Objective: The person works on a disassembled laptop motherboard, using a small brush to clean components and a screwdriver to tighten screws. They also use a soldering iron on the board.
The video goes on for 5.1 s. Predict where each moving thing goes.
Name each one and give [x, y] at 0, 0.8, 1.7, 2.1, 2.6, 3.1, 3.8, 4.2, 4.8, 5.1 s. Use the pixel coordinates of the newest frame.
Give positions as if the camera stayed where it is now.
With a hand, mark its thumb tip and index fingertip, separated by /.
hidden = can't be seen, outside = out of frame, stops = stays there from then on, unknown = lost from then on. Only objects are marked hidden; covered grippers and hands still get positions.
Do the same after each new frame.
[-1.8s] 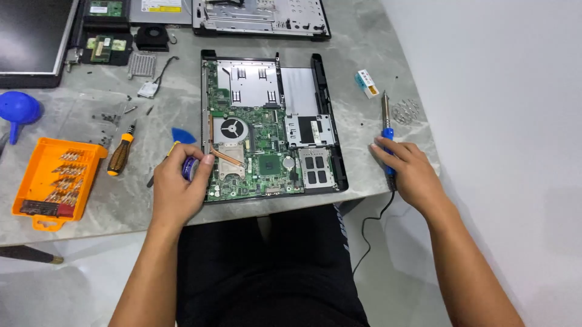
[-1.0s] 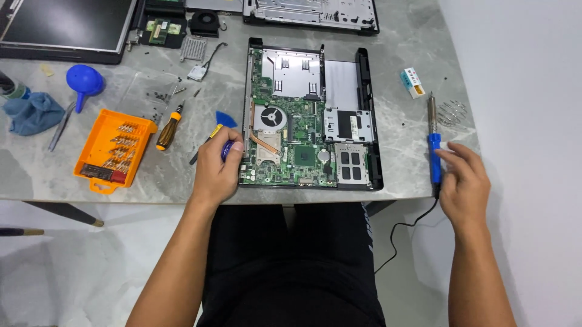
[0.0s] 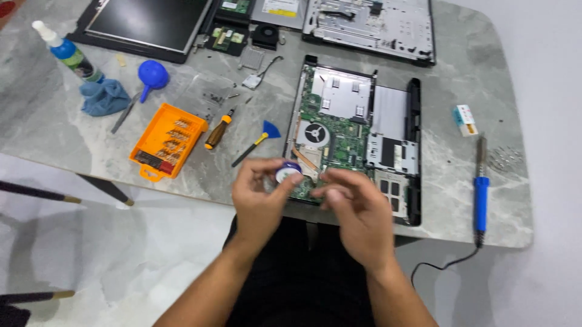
small round blue and white solder spool: [288, 174] [275, 93] [269, 100] stops
small fan brush with blue bristles: [257, 142] [253, 140] [337, 132] [345, 151] [332, 158] [336, 162] [355, 143] [331, 148] [278, 117] [254, 120]
left hand: [303, 174]/[279, 165] [248, 153]/[246, 149] [308, 158]/[293, 151] [304, 210]/[287, 158] [303, 208]/[286, 159] [303, 208]/[286, 159] [301, 209]/[286, 158] [302, 208]/[287, 157] [286, 172]/[275, 156] [206, 141]/[205, 138]
right hand: [330, 192]/[329, 171] [279, 89]/[277, 80] [329, 151]/[323, 148] [355, 154]/[356, 143] [344, 159]/[339, 153] [347, 159]/[340, 157] [370, 151]/[360, 148] [333, 172]/[329, 166] [284, 145]/[274, 129] [251, 154]/[252, 140]

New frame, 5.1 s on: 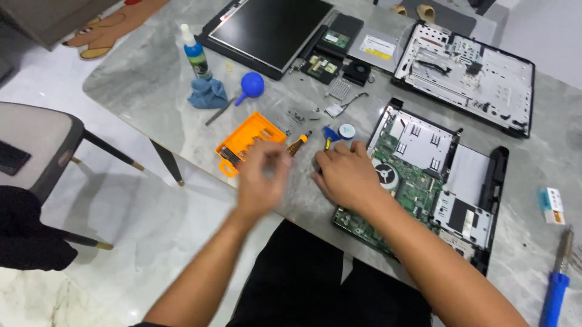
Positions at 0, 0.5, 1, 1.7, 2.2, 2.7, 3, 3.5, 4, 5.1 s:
metal tweezers: [220, 111] [219, 110] [169, 104] [424, 235] [413, 231] [409, 232] [410, 232] [415, 213] [366, 118] [315, 98]
left hand: [288, 155]/[288, 152] [217, 119]/[210, 113] [165, 112]/[170, 112] [343, 227]/[339, 220] [345, 196]/[342, 192] [343, 195]/[341, 193] [343, 195]/[342, 194] [341, 196]/[339, 191] [341, 200]/[340, 192] [336, 197]/[334, 200]
right hand: [316, 176]/[320, 163] [358, 168]/[359, 149] [347, 217]/[348, 201] [429, 234]/[423, 229] [411, 228]/[408, 223] [403, 232]/[402, 228] [404, 232]/[402, 229] [416, 214]/[413, 211] [365, 119]/[363, 115] [313, 99]/[311, 96]

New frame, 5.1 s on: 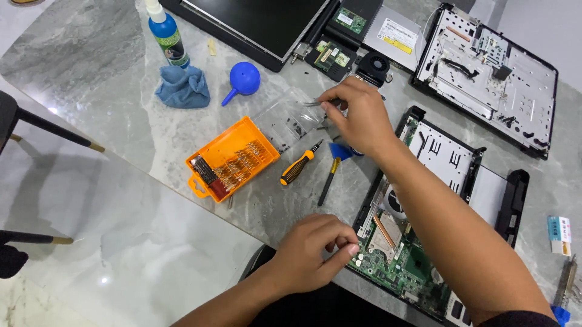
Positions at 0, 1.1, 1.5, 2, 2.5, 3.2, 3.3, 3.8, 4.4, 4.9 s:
metal tweezers: [325, 103] [419, 248] [414, 248] [404, 244] [418, 241] [327, 99] [321, 103] [420, 166] [413, 247] [412, 249]
left hand: [356, 246]/[352, 249] [370, 250]/[366, 234] [370, 248]/[366, 235] [368, 249]/[366, 235] [368, 247]/[365, 232] [361, 253]/[365, 226] [361, 250]/[366, 227] [362, 248]/[361, 229] [364, 249]/[364, 233] [363, 247]/[364, 234]
right hand: [323, 104]/[320, 101] [420, 246]/[425, 247] [423, 238]/[428, 252] [417, 235]/[423, 256] [420, 238]/[436, 252] [323, 103]/[326, 102] [321, 105]/[322, 104] [410, 171]/[412, 167] [420, 247]/[416, 244] [416, 248]/[415, 249]

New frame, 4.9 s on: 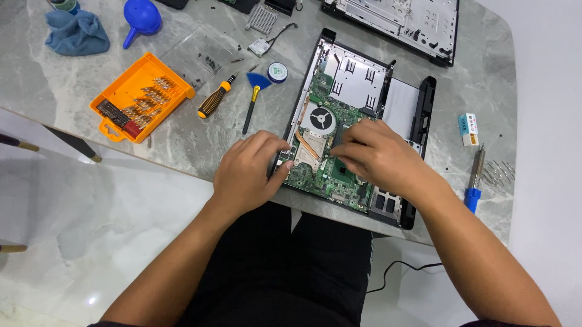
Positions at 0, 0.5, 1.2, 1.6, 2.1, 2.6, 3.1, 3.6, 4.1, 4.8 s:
metal tweezers: [334, 155] [333, 158] [329, 160] [334, 156] [333, 158] [327, 157] [322, 158] [320, 86] [228, 31] [340, 96]
right hand: [337, 153]/[337, 155] [337, 155]/[335, 155] [335, 159]/[337, 161] [337, 154]/[339, 154] [335, 158]/[339, 158] [332, 154]/[337, 158] [334, 151]/[336, 155] [314, 82]/[318, 86] [232, 31]/[228, 34] [338, 103]/[330, 94]

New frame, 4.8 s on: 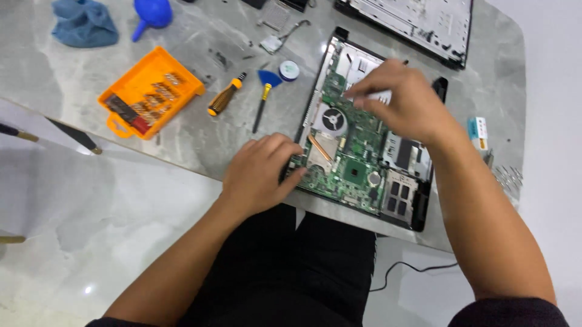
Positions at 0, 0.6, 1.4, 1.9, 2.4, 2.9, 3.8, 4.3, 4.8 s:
metal tweezers: [356, 97] [347, 158] [347, 156] [346, 157] [347, 158] [347, 160] stops
right hand: [354, 104]/[346, 95] [349, 160]/[346, 159] [352, 153]/[354, 156] [349, 156]/[351, 156] [351, 155]/[354, 157] [351, 157]/[353, 161] [348, 165]/[354, 168] [352, 162]/[354, 167] [352, 162]/[354, 165]

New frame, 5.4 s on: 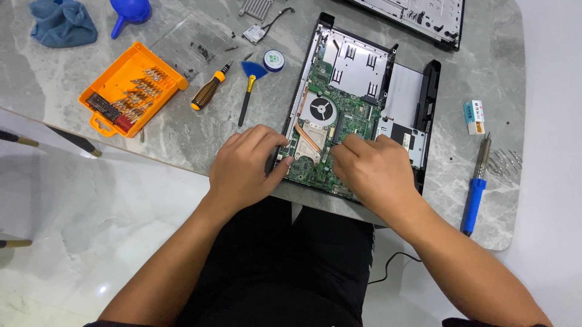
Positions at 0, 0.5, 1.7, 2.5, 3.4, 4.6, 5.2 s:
metal tweezers: [333, 153] [341, 117] [223, 21] [341, 129] [335, 145] stops
left hand: [287, 159]/[286, 145] [287, 160]/[287, 144] [287, 162]/[286, 148] [303, 193]/[303, 138] stops
right hand: [338, 153]/[341, 160] [343, 118]/[344, 116] [228, 25]/[220, 20] [337, 134]/[336, 132] [337, 142]/[343, 150] [336, 140]/[341, 144] [334, 140]/[339, 144]

